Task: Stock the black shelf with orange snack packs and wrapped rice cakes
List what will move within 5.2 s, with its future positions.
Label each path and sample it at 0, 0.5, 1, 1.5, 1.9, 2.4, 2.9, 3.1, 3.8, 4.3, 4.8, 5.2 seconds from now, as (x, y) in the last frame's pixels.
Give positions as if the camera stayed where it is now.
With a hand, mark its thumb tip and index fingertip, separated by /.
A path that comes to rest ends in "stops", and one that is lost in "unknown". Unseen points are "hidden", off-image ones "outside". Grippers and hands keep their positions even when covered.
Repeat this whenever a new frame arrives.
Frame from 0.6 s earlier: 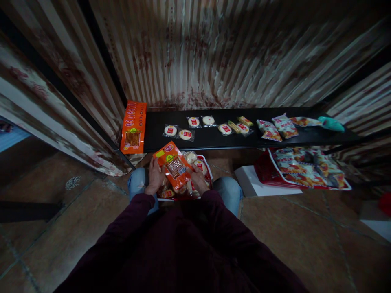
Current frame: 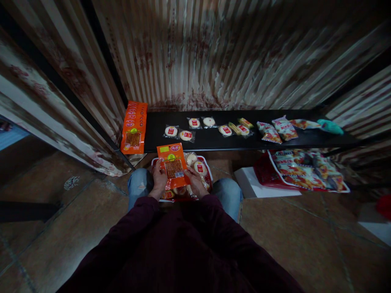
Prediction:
orange snack pack: (173, 166) (174, 165) (171, 163) (162, 167) (162, 165) (165, 168) (167, 170) (167, 170) (160, 165) (153, 158) (143, 150) (140, 145)
left hand: (165, 170)/(163, 160) (167, 170)/(163, 160) (169, 168)/(167, 163) (168, 165)/(167, 162) (162, 165)/(163, 164) (162, 163)/(166, 162) (163, 162)/(169, 163) (162, 163)/(167, 162) (156, 162)/(158, 157) (149, 157)/(150, 152) (139, 150)/(139, 143) unknown
right hand: (184, 170)/(184, 170) (184, 170)/(183, 168) (179, 169)/(177, 166) (170, 175)/(164, 172) (165, 181)/(162, 172) (177, 168)/(178, 163) (175, 171)/(176, 167) (175, 170)/(175, 164) (168, 169)/(168, 160) (159, 163)/(160, 155) (148, 153)/(150, 145) (144, 148)/(147, 140)

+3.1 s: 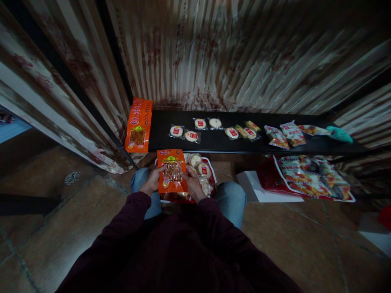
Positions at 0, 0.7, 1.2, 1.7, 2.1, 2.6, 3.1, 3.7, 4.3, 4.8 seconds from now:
orange snack pack: (172, 171) (165, 166) (158, 159) (148, 149) (145, 144) (140, 135) (139, 133) stops
left hand: (168, 164)/(172, 163) (161, 163)/(163, 158) (155, 157)/(155, 152) (144, 150)/(144, 143) unknown
right hand: (180, 171)/(181, 165) (174, 171)/(174, 162) (165, 164)/(165, 156) (153, 154)/(156, 144) (149, 148)/(152, 139) (145, 140)/(148, 130) stops

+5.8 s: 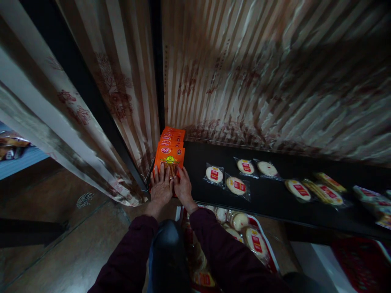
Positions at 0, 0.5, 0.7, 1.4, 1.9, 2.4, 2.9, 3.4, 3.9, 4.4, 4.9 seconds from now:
right hand: (177, 177)/(176, 166) (181, 153)/(187, 146) (182, 146)/(189, 140) (182, 146)/(186, 140) (175, 184)/(173, 172) (179, 184)/(177, 172) (178, 183)/(175, 171) (177, 183)/(174, 171) (177, 181)/(176, 171) (175, 182)/(174, 170) (176, 184)/(173, 173)

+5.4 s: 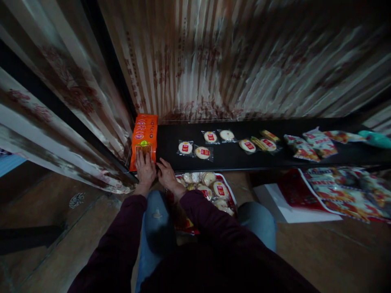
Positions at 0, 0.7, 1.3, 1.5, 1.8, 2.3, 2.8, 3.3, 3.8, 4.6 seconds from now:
left hand: (153, 162)/(149, 154) (183, 195)/(184, 187) (187, 210)/(186, 198) (186, 210)/(186, 198) (185, 211)/(184, 198) (185, 212)/(180, 195) (186, 209)/(182, 193) (186, 207)/(183, 194) (193, 176)/(196, 167) (191, 166)/(191, 156)
right hand: (159, 171)/(155, 163) (187, 194)/(181, 185) (195, 205)/(190, 201) (199, 203)/(193, 198) (210, 200)/(203, 198) (209, 209)/(208, 197) (208, 204)/(208, 194) (212, 186)/(212, 176) (210, 186)/(205, 182) (195, 164)/(191, 156)

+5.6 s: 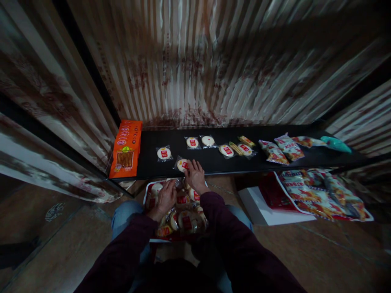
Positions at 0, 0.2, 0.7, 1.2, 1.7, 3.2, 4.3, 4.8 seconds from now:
wrapped round rice cake with red label: (183, 165) (180, 167) (177, 170) (177, 168) (177, 164) (168, 162) (164, 155) (156, 151)
left hand: (174, 188)/(177, 179) (176, 180)/(171, 170) (175, 173)/(169, 167) (173, 172)/(170, 164) (171, 169)/(168, 162) (162, 161)/(171, 164) (161, 159)/(159, 153) (152, 154)/(150, 149)
right hand: (186, 170)/(187, 161) (182, 173)/(185, 164) (184, 176)/(182, 172) (179, 171)/(184, 164) (177, 166)/(180, 160) (172, 168)/(168, 165) (166, 158)/(164, 157) (158, 151)/(156, 151)

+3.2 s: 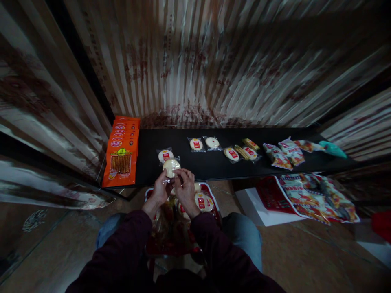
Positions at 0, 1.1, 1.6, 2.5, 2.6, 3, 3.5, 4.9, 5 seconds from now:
wrapped round rice cake with red label: (172, 168) (166, 159) (155, 153) (153, 140) (152, 139) (151, 133) (149, 128) (145, 127) (145, 127)
left hand: (166, 169)/(175, 171) (164, 165)/(162, 157) (153, 159)/(151, 153) (150, 147)/(150, 141) (150, 146)/(151, 140) (153, 146)/(152, 137) stops
right hand: (177, 177)/(173, 173) (170, 165)/(168, 163) (161, 156)/(158, 155) (159, 145)/(156, 145) (158, 143)/(156, 143) (157, 139)/(155, 137) (157, 135)/(157, 132) (153, 133)/(150, 127) (153, 133)/(149, 128)

